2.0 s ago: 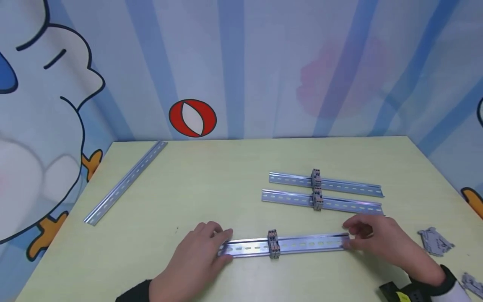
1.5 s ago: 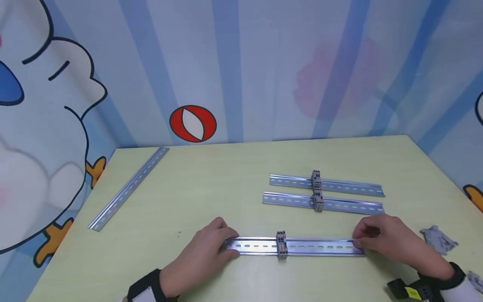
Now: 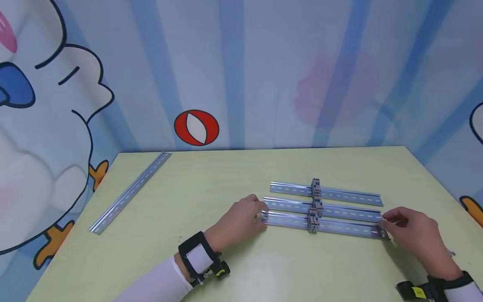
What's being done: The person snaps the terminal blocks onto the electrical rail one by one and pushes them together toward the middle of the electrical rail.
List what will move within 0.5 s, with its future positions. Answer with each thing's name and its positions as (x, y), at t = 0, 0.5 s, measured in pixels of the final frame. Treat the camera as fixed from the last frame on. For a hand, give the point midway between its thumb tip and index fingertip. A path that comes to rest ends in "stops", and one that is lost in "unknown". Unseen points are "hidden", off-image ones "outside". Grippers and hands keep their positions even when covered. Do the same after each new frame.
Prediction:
left hand: (263, 213) (208, 200)
right hand: (367, 214) (289, 184)

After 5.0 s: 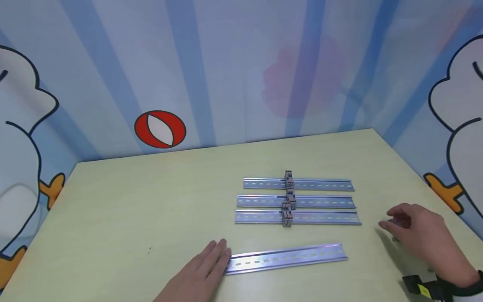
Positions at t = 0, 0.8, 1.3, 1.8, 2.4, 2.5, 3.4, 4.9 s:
gray terminal block: (397, 230) (394, 227) (351, 227) (339, 248) (340, 246) (339, 245) (337, 245) (311, 250)
left hand: (233, 267) (238, 276) (238, 278) stops
right hand: (369, 216) (383, 226) (342, 227) (334, 244) (334, 243) (333, 243) (328, 240) (304, 238)

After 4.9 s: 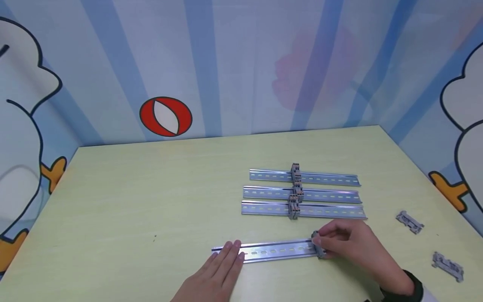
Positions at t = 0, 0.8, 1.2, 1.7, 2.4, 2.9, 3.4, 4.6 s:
gray terminal block: (318, 243) (292, 246) (278, 247) (271, 248) stops
gray terminal block: (410, 222) (410, 222) (410, 222) (410, 222) (410, 222) (410, 222) hidden (400, 218)
right hand: (310, 232) (286, 235) (273, 236) (266, 237) (283, 223) (326, 199) (369, 195) (387, 212)

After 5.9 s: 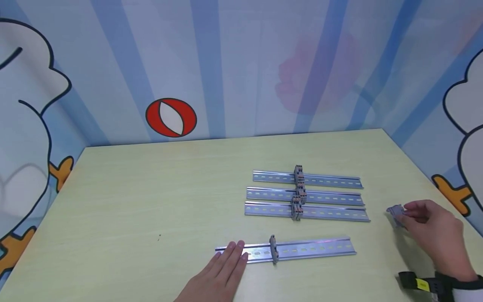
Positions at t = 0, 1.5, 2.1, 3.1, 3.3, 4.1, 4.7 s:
gray terminal block: (398, 214) (355, 241) (351, 242) (347, 241) (348, 241) (335, 243) (315, 244)
right hand: (390, 207) (348, 230) (343, 232) (338, 230) (339, 231) (323, 230) (306, 232)

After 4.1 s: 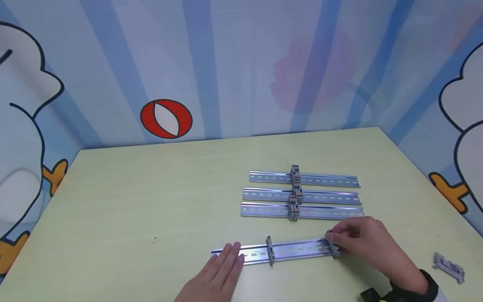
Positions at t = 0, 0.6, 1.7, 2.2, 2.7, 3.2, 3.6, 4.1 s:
gray terminal block: (332, 243) (312, 245) (281, 248) (275, 249) stops
right hand: (320, 230) (303, 232) (277, 242) (273, 243) (271, 244) (271, 246) (272, 245) (298, 225)

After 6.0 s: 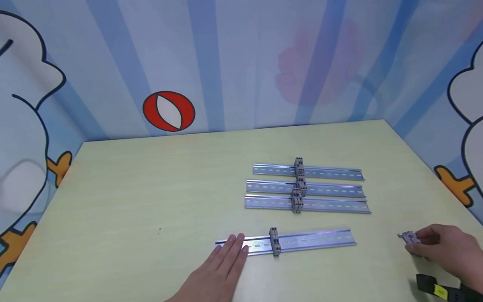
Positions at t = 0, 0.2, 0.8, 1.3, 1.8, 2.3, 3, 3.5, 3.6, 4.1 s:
gray terminal block: (411, 241) (404, 239) (400, 232) (394, 224) (389, 213) (366, 220) (332, 229) (316, 225) (313, 224) (295, 222)
right hand: (400, 239) (395, 237) (388, 232) (388, 219) (380, 209) (354, 212) (326, 222) (311, 222) (309, 221) (291, 214)

